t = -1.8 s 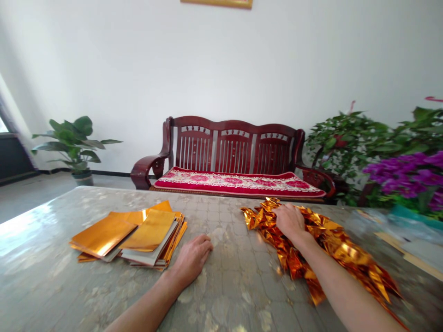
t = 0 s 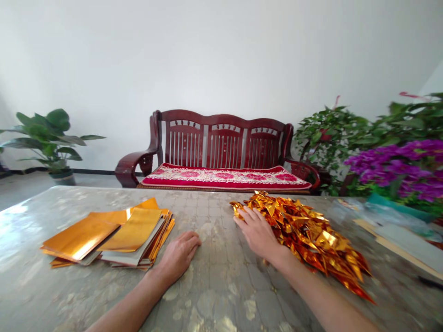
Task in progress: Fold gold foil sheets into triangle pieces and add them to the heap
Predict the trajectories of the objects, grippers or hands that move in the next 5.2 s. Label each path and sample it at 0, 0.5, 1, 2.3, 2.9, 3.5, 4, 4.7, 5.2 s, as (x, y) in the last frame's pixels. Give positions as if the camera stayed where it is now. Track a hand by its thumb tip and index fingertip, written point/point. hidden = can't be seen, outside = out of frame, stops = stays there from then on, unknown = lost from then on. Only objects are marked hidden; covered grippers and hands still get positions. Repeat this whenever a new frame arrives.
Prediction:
heap of folded gold foil triangles: (305, 236) (304, 233) (304, 233) (287, 229) stops
gold foil sheet with white back: (134, 230) (134, 230) (134, 230) (134, 230) (143, 227) (170, 227) (204, 226) (206, 231) (206, 231)
left hand: (198, 244)/(202, 248) (198, 244)/(201, 248) (198, 244)/(201, 249) (171, 222)/(178, 218) (145, 234)/(145, 230) (168, 232)/(171, 236) (203, 243)/(209, 235) (198, 254)/(204, 237) (200, 246)/(199, 252)
right hand: (245, 228)/(234, 218) (239, 219)/(235, 216) (247, 218)/(244, 217) (209, 244)/(205, 234) (210, 243)/(205, 234) (208, 239)/(204, 232) (217, 227)/(216, 224) (212, 243)/(210, 247) (217, 245)/(212, 241)

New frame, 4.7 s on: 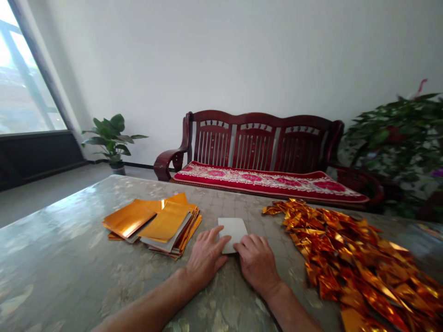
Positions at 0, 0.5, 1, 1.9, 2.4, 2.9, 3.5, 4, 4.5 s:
left hand: (223, 256)/(230, 239) (226, 248)/(225, 254) (222, 244)/(219, 250) (220, 245)/(216, 249) (220, 244)/(213, 248) (220, 244)/(214, 248) (220, 244)/(215, 249) (220, 246)/(224, 234) (229, 259)/(229, 258)
right hand: (239, 248)/(236, 251) (244, 251)/(238, 245) (245, 245)/(244, 250) (244, 245)/(248, 253) (245, 245)/(248, 252) (245, 246)/(249, 253) (245, 245)/(248, 252) (245, 245)/(248, 252) (239, 251)/(230, 252)

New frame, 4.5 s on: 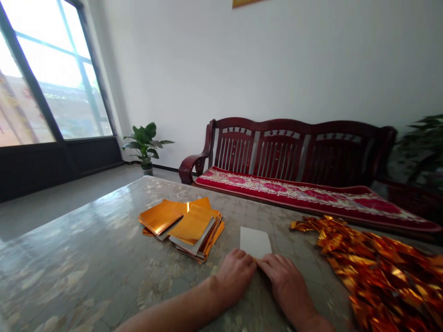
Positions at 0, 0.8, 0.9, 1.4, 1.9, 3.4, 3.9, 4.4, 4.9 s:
left hand: (254, 274)/(254, 272) (240, 273)/(240, 274) (241, 274)/(241, 274) (247, 278)/(249, 281) (256, 274)/(262, 276) (250, 257)/(246, 264) (247, 256)/(244, 263) (248, 254)/(241, 258) (249, 255)/(239, 257)
right hand: (265, 266)/(255, 265) (282, 266)/(276, 271) (288, 266)/(277, 264) (279, 260)/(278, 263) (278, 250)/(279, 245) (266, 262)/(265, 270) (268, 262)/(267, 270) (268, 262)/(268, 267) (267, 261)/(268, 266)

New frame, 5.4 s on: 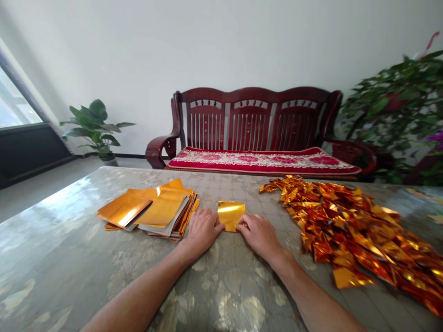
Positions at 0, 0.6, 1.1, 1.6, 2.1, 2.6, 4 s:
gold foil sheet with white back: (231, 216) (231, 215) (231, 216) (231, 216) (233, 215) (237, 209) (238, 214)
left hand: (223, 224)/(216, 226) (229, 236)/(231, 234) (221, 239)/(226, 229) (215, 230)/(216, 233) (216, 222)/(214, 223) (218, 217)/(219, 212) (229, 226)/(229, 211)
right hand: (240, 224)/(240, 227) (242, 224)/(244, 221) (241, 223)/(245, 213) (239, 228)/(234, 228) (241, 229)/(235, 232) (241, 222)/(234, 217) (243, 222)/(247, 219)

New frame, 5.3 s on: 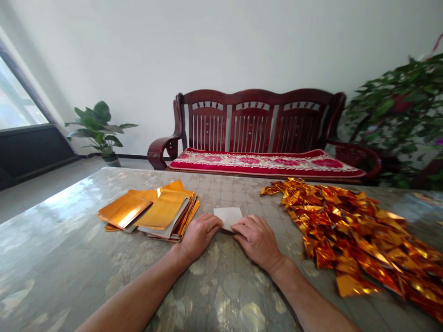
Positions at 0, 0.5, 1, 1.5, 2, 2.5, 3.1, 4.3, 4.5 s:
gold foil sheet with white back: (228, 219) (229, 219) (230, 221) (229, 222) (229, 222) (230, 221) (229, 221) (226, 242) (225, 243)
left hand: (219, 225)/(223, 227) (225, 230)/(221, 236) (221, 227)/(218, 233) (222, 226)/(216, 230) (222, 225)/(215, 228) (227, 233)/(228, 235) (218, 244)/(223, 239) (217, 224)/(228, 221) (218, 224)/(228, 221)
right hand: (237, 233)/(233, 229) (236, 233)/(236, 235) (238, 228)/(240, 233) (238, 227)/(240, 230) (237, 227)/(240, 228) (240, 226)/(242, 222) (240, 225)/(242, 211) (237, 236)/(225, 236) (234, 237)/(223, 238)

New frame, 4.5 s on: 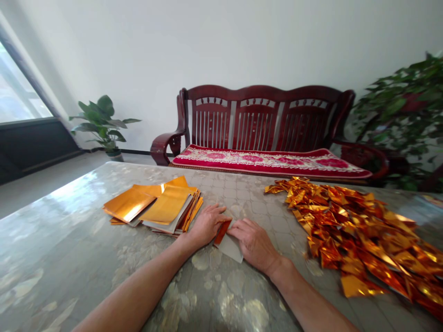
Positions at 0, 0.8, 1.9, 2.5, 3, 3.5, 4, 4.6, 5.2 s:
gold foil sheet with white back: (229, 240) (235, 229) (237, 229) (237, 229) (237, 222) stops
left hand: (221, 221)/(232, 218) (237, 247)/(233, 234) (219, 231)/(230, 227) (229, 244)/(231, 233) (229, 225)/(227, 231) (228, 222)/(223, 225) (225, 222)/(222, 223) (225, 220)/(221, 222) (224, 218)/(219, 222)
right hand: (238, 234)/(227, 235) (242, 240)/(239, 229) (260, 240)/(240, 227) (249, 243)/(241, 228) (249, 239)/(242, 225) (247, 218)/(246, 221) (250, 220)/(249, 223) stops

